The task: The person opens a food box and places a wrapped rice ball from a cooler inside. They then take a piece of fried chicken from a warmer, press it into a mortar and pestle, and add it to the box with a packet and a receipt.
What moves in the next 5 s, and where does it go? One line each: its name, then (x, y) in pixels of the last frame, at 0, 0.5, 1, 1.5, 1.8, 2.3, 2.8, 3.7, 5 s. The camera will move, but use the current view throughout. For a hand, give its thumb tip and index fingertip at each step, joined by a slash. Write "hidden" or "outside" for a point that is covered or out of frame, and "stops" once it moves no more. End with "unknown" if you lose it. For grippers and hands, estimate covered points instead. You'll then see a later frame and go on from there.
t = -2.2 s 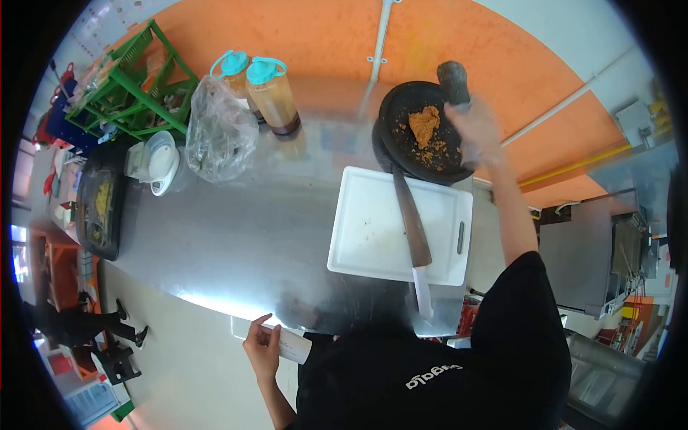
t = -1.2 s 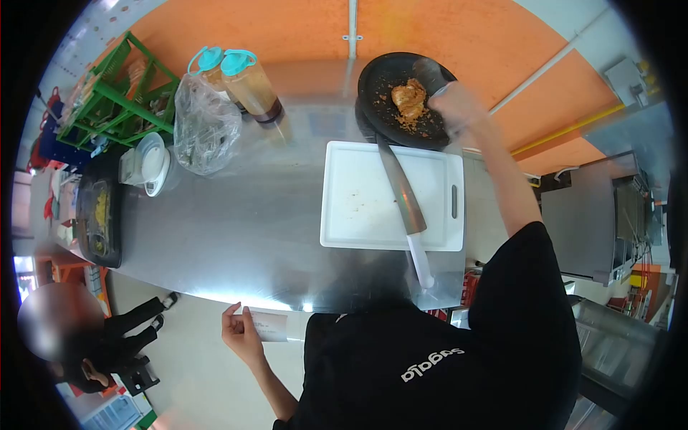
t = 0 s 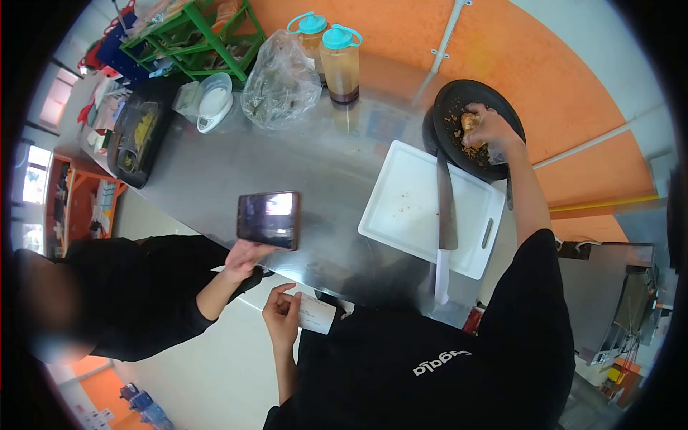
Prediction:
piece of fried chicken: (470, 125) (466, 125) (461, 122) (467, 127) (467, 127) (467, 127) (467, 127) (455, 115) (106, 214)
white paper receipt: (313, 313) (327, 313) (331, 314) (341, 324) (337, 341) (327, 353) (330, 350) (315, 325) (143, 278)
left hand: (297, 292)/(293, 284) (315, 293)/(313, 282) (322, 290)/(319, 281) (347, 305)/(350, 295) (351, 325)/(354, 319) (343, 339)/(347, 333) (344, 336)/(349, 330) (315, 306)/(314, 298) (136, 272)/(134, 270)
right hand: (474, 143)/(472, 107) (482, 97)/(477, 101) (473, 98)/(465, 100) (553, 210)/(550, 192) (538, 296)/(540, 272) (518, 316)/(525, 295) (524, 310)/(529, 285) (452, 119)/(464, 100) (120, 188)/(121, 192)

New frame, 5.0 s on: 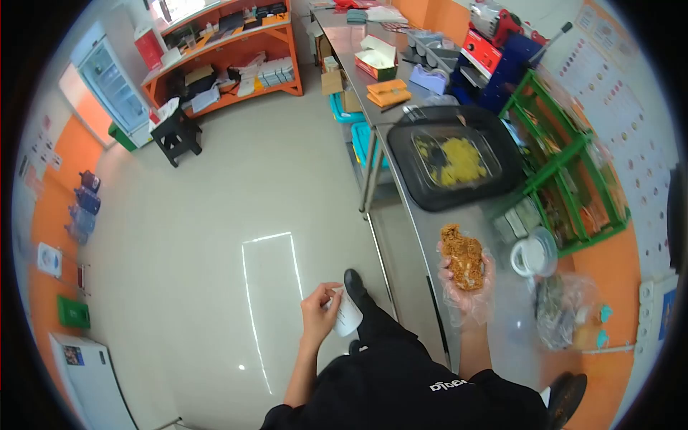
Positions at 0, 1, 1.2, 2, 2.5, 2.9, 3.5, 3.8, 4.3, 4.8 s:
piece of fried chicken: (463, 258) (380, 61) (378, 55) (386, 64) stops
white paper receipt: (345, 312) (316, 61) (336, 39) (360, 20) (358, 16) (359, 16) (358, 26) (357, 24) (356, 24) (364, 16)
left hand: (338, 289)/(337, 284) (311, 56)/(315, 55) (330, 38)/(334, 35) (354, 22)/(363, 17) (349, 19)/(361, 13) (351, 20)/(362, 13) (352, 28)/(361, 23) (352, 27)/(360, 22) (350, 27)/(360, 21) (356, 20)/(367, 13)
right hand: (486, 249)/(462, 232) (372, 58)/(384, 56) (374, 52)/(385, 51) (379, 53)/(387, 47) (384, 58)/(389, 53) (374, 49)/(380, 45) (365, 56)/(371, 54) (367, 59)/(372, 58) (366, 53)/(372, 53) (372, 41)/(385, 41)

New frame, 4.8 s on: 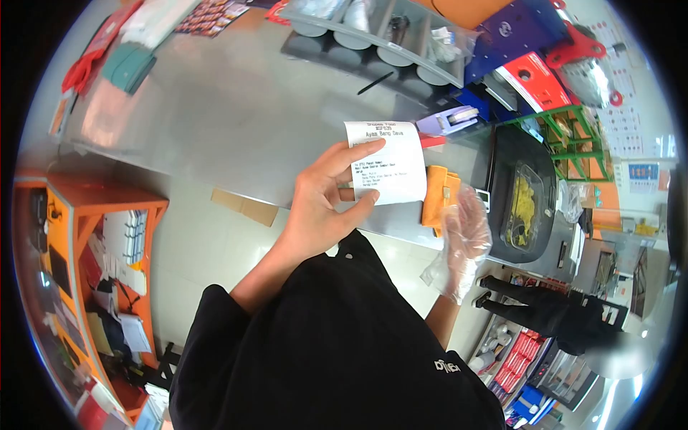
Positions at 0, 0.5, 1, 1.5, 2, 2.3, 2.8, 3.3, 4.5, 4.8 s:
white paper receipt: (386, 162) (524, 168) (554, 156) (487, 168) (499, 181) (498, 223) (541, 262) (563, 246) (593, 252) (594, 253)
green sauce packet: hidden hidden hidden hidden hidden hidden hidden hidden (586, 206) (587, 224)
left hand: (372, 192)/(386, 142) (509, 190)/(528, 151) (545, 173)/(556, 140) (483, 179)/(486, 154) (494, 183)/(500, 169) (494, 218)/(499, 222) (540, 257)/(542, 259) (562, 251)/(565, 239) (586, 261)/(597, 246) (587, 262)/(599, 246)
right hand: (447, 210)/(468, 189) (547, 222)/(555, 213) (571, 202)/(578, 195) (568, 178)/(569, 176) (565, 236)/(565, 232) (549, 280)/(553, 276) (581, 214)/(582, 210) (567, 201)/(567, 200) (588, 208)/(588, 208) (589, 221)/(588, 220)

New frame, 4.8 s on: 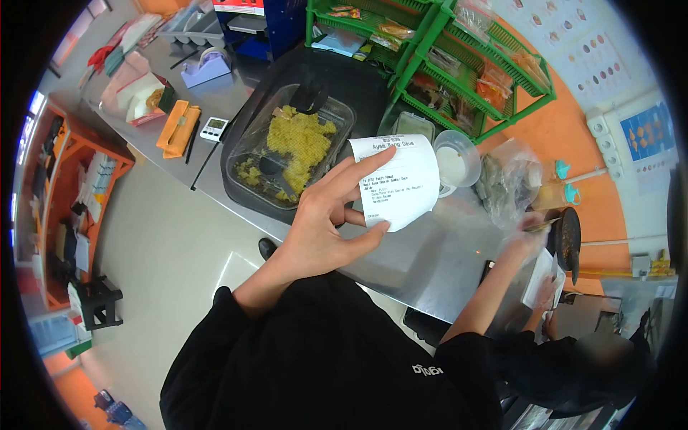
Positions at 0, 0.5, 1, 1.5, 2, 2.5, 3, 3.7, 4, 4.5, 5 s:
white paper receipt: (396, 181) (385, 194) (368, 231) (321, 178) (342, 180) (316, 190) (287, 213) (100, 235) (96, 208) (89, 157) (113, 114)
green sauce packet: (541, 225) (416, 233) (417, 195) (476, 136) (472, 147) (468, 158) (463, 170) (136, 147) (148, 106) (138, 123) (147, 100)
orange sauce packet: hidden (493, 94) (493, 94) (493, 94) (488, 86) (494, 84) (463, 109) (131, 138) (148, 94) (146, 99) (146, 99)
left hand: (383, 220)/(395, 144) (379, 218)/(391, 179) (368, 246)/(377, 225) (316, 192)/(322, 169) (332, 190)/(343, 169) (310, 202)/(319, 181) (273, 224)/(279, 205) (93, 238)/(92, 232) (89, 211)/(88, 206) (82, 155)/(83, 150) (109, 113)/(111, 108)
right hand: (544, 218)/(542, 216) (423, 228)/(429, 215) (424, 184)/(427, 177) (482, 111)/(477, 114) (495, 84)/(504, 82) (503, 98)/(507, 92) (488, 118)/(484, 121) (128, 127)/(132, 128) (147, 88)/(150, 88) (143, 95)/(143, 101) (154, 82)/(153, 82)

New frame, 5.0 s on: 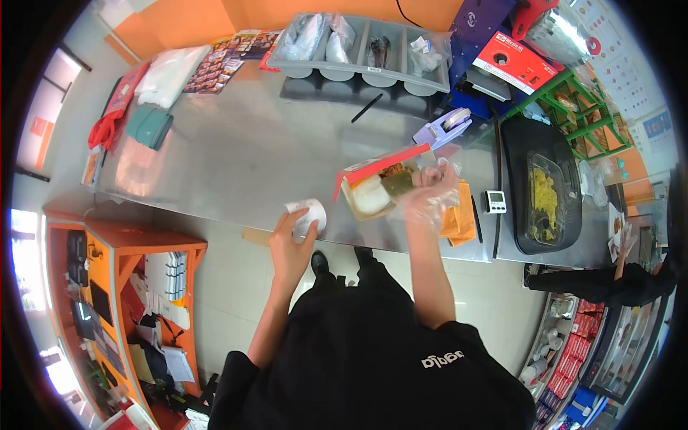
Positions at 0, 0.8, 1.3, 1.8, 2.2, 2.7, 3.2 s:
white paper receipt: (307, 216) (328, 148) (330, 148) (295, 181) stops
red and white food box: (382, 185) (378, 167) (378, 176) (380, 175) (378, 175) (379, 174) (376, 167)
left hand: (313, 219)/(306, 207) (329, 155)/(327, 151) (333, 157)/(331, 154) (303, 179)/(290, 164) (352, 199)/(345, 184) (348, 203)/(338, 181) (344, 184)/(346, 173)
right hand: (452, 164)/(442, 162) (351, 187)/(352, 179) (411, 191)/(412, 186) (432, 240)/(433, 227) (427, 230)/(427, 219) (446, 227)/(446, 215) (374, 186)/(366, 175)

